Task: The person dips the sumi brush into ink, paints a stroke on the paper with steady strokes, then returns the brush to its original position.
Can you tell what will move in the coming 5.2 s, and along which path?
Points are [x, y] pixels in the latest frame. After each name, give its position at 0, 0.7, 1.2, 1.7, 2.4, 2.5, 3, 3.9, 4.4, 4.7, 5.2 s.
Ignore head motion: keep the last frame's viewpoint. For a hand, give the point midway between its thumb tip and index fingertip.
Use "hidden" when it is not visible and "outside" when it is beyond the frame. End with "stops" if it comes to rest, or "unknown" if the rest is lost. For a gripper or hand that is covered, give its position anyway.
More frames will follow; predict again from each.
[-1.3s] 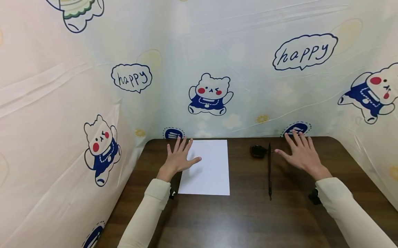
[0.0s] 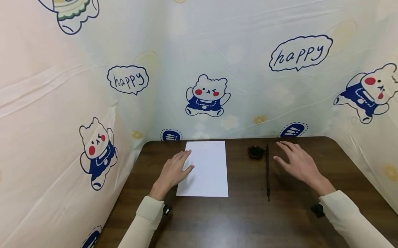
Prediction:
dark sumi brush: [268, 172] [268, 172] [268, 172] [268, 172] [268, 172] [268, 171] [267, 171] [266, 165] [267, 161] [268, 157] [270, 151]
left hand: [186, 159] [185, 169] [186, 178] [186, 182] stops
right hand: [271, 151] [265, 168] [262, 175] [261, 180] [261, 181] [261, 181] [261, 179] [260, 172] [260, 167] [262, 161] [264, 154]

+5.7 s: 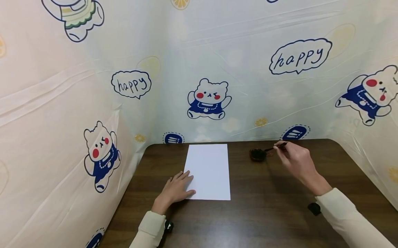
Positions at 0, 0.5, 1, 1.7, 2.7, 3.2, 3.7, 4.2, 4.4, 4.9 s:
dark sumi brush: [274, 147] [274, 143] [273, 140] [272, 142] [273, 142] [273, 139] [274, 142] [275, 144] [275, 144] [277, 142]
right hand: [271, 147] [270, 142] [270, 137] [268, 140] [269, 140] [270, 136] [270, 139] [271, 141] [271, 141] [274, 139]

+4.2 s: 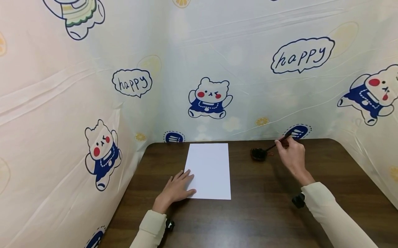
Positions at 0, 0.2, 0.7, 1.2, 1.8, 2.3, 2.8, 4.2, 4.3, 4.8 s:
dark sumi brush: [276, 144] [276, 144] [278, 142] [283, 144] [288, 146] [290, 147] [293, 145] [296, 147] stops
right hand: [272, 141] [272, 140] [276, 139] [281, 140] [286, 143] [288, 144] [291, 141] [294, 143] stops

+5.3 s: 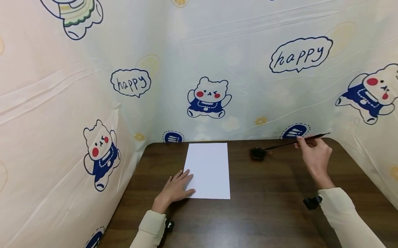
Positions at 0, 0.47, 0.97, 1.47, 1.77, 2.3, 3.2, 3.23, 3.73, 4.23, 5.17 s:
dark sumi brush: [296, 142] [292, 141] [291, 143] [292, 143] [294, 143] [298, 139] [290, 133] [289, 133] [281, 131] [272, 130] [257, 130]
right hand: [294, 138] [290, 137] [290, 139] [291, 139] [293, 139] [296, 135] [287, 130] [287, 129] [278, 126] [269, 125] [254, 126]

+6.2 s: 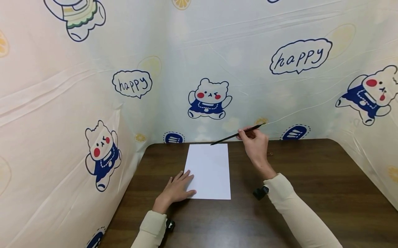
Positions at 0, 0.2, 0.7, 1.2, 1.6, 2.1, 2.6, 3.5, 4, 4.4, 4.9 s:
dark sumi brush: [238, 134] [235, 135] [226, 136] [219, 138] [216, 140] [212, 143] [210, 146] [208, 150] [206, 153] stops
right hand: [234, 131] [231, 131] [222, 132] [215, 134] [211, 136] [207, 140] [205, 143] [202, 147] stops

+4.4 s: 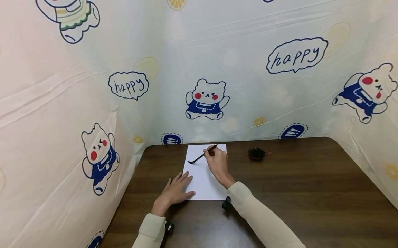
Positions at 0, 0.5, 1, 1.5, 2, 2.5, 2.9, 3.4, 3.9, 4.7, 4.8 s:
dark sumi brush: [204, 154] [205, 155] [208, 154] [212, 154] [217, 154] [221, 154] [225, 155] [229, 154] [235, 154] stops
right hand: [199, 151] [201, 151] [203, 151] [208, 150] [212, 150] [217, 150] [221, 150] [226, 150] [230, 150] stops

